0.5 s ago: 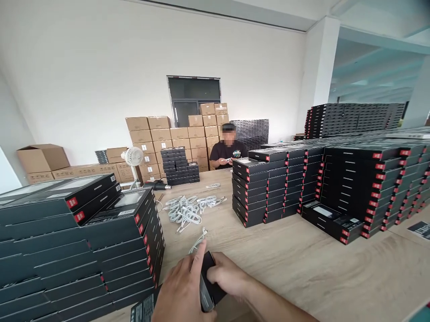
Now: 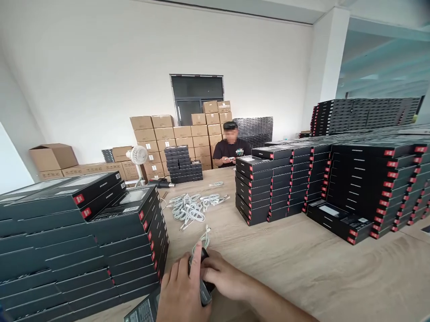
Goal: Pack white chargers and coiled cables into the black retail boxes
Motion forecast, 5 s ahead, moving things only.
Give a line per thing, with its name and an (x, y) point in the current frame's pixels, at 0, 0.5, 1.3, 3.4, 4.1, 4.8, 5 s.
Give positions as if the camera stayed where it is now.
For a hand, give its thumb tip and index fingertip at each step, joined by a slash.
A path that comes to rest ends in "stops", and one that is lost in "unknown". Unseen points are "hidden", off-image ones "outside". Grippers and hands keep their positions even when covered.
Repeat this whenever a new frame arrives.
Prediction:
black retail box with window: (204, 279) (154, 319) outside stops
clear tray with white charger: hidden (217, 254) (218, 291) stops
coiled white cable: (204, 239) (204, 239) (203, 239) (208, 247) (200, 247) (198, 249) (202, 248)
left hand: (195, 292)/(197, 243) (176, 291)/(165, 256) (200, 254)/(201, 246) (201, 245)/(206, 258) (200, 237)/(208, 252) (206, 245)/(207, 255) (207, 242)/(210, 251)
right hand: (199, 274)/(201, 280) (229, 226)/(229, 232) (224, 241)/(228, 250) (190, 241)/(191, 244) (205, 240)/(208, 239) (203, 240)/(208, 238) (202, 242)/(204, 239)

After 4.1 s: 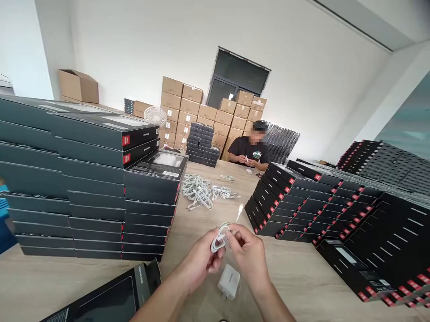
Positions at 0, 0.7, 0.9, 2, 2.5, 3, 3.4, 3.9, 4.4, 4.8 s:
clear tray with white charger: (228, 292) (228, 292) (228, 292) (221, 228) (215, 225) (209, 222) (215, 228) (216, 230) (212, 236) (210, 233)
coiled white cable: (220, 238) (219, 239) (223, 239) (241, 232) (230, 235) (219, 238) (220, 246) (221, 246) (217, 251) (218, 248)
left hand: (223, 227)/(224, 245) (226, 238)/(224, 248) (228, 235)/(227, 245) (222, 235)/(215, 225) unknown
right hand: (225, 232)/(225, 231) (228, 233)/(226, 231) (225, 233)/(221, 229) (249, 220)/(243, 218) unknown

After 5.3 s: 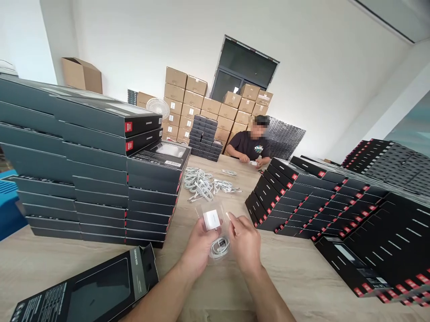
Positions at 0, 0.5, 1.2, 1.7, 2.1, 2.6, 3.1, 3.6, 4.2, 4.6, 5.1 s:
clear tray with white charger: (214, 231) (213, 233) (213, 234) (207, 221) (210, 226) (213, 229) (221, 237) (215, 238) (216, 238) (213, 236) (211, 233)
coiled white cable: (220, 246) (216, 252) (216, 251) (213, 235) (214, 239) (216, 243) (221, 252) (216, 257) (218, 257) (214, 255) (213, 249)
left hand: (223, 229)/(219, 218) (220, 236)/(218, 221) (216, 236)/(216, 218) (215, 224)/(208, 205) (213, 228)/(214, 214) (217, 232)/(219, 214) (222, 237)/(227, 223) (224, 225)/(209, 203) (222, 226)/(206, 203) (220, 224)/(204, 200) (216, 219)/(199, 200)
right hand: (230, 223)/(225, 213) (228, 229)/(223, 227) (224, 236)/(216, 223) (225, 230)/(220, 227) (228, 226)/(224, 228) (228, 225)/(224, 222) (230, 225)/(227, 214) (228, 223)/(226, 215) (223, 227)/(221, 220) (219, 234)/(218, 216) (218, 245)/(215, 218)

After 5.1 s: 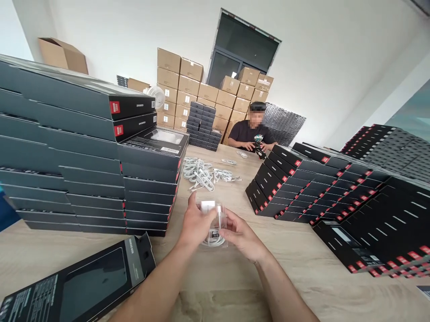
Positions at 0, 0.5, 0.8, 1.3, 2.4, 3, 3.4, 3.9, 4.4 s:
black retail box with window: (82, 284) (82, 284) (82, 284) (82, 284) (104, 301) (210, 285) (227, 230) (244, 230) (264, 227)
clear tray with white charger: (212, 222) (211, 224) (210, 225) hidden (231, 226) (234, 204) (249, 198) (249, 207) (249, 215)
coiled white cable: (214, 237) (213, 240) (212, 238) hidden (226, 239) (225, 209) (238, 205) (238, 223) (244, 231)
right hand: (219, 233)/(216, 207) (215, 239)/(213, 211) (218, 245)/(212, 213) (235, 216)/(232, 196) (242, 214)/(244, 207) (253, 205)/(255, 195) (269, 200)/(270, 189) (278, 199)/(264, 191) (271, 201)/(260, 195)

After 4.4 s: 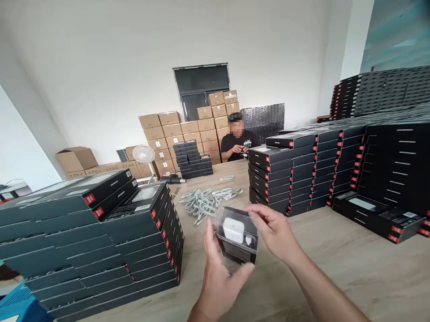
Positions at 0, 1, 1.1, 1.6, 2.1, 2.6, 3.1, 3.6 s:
black retail box with window: (235, 245) (227, 249) (227, 248) (231, 240) (229, 239) (227, 253) (227, 252) (225, 260)
clear tray with white charger: (235, 234) (231, 250) (231, 249) (233, 246) (232, 247) (228, 253) (228, 253) (225, 252)
coiled white cable: (234, 253) (235, 257) (235, 257) (236, 257) (236, 256) (236, 256) (236, 256) (229, 262)
right hand: (249, 212)/(242, 210) (243, 222)/(244, 220) (242, 223)/(242, 219) (250, 221)/(248, 217) (252, 223)/(248, 218) (240, 230)/(239, 230) (242, 238)/(239, 237) (234, 242)/(228, 220)

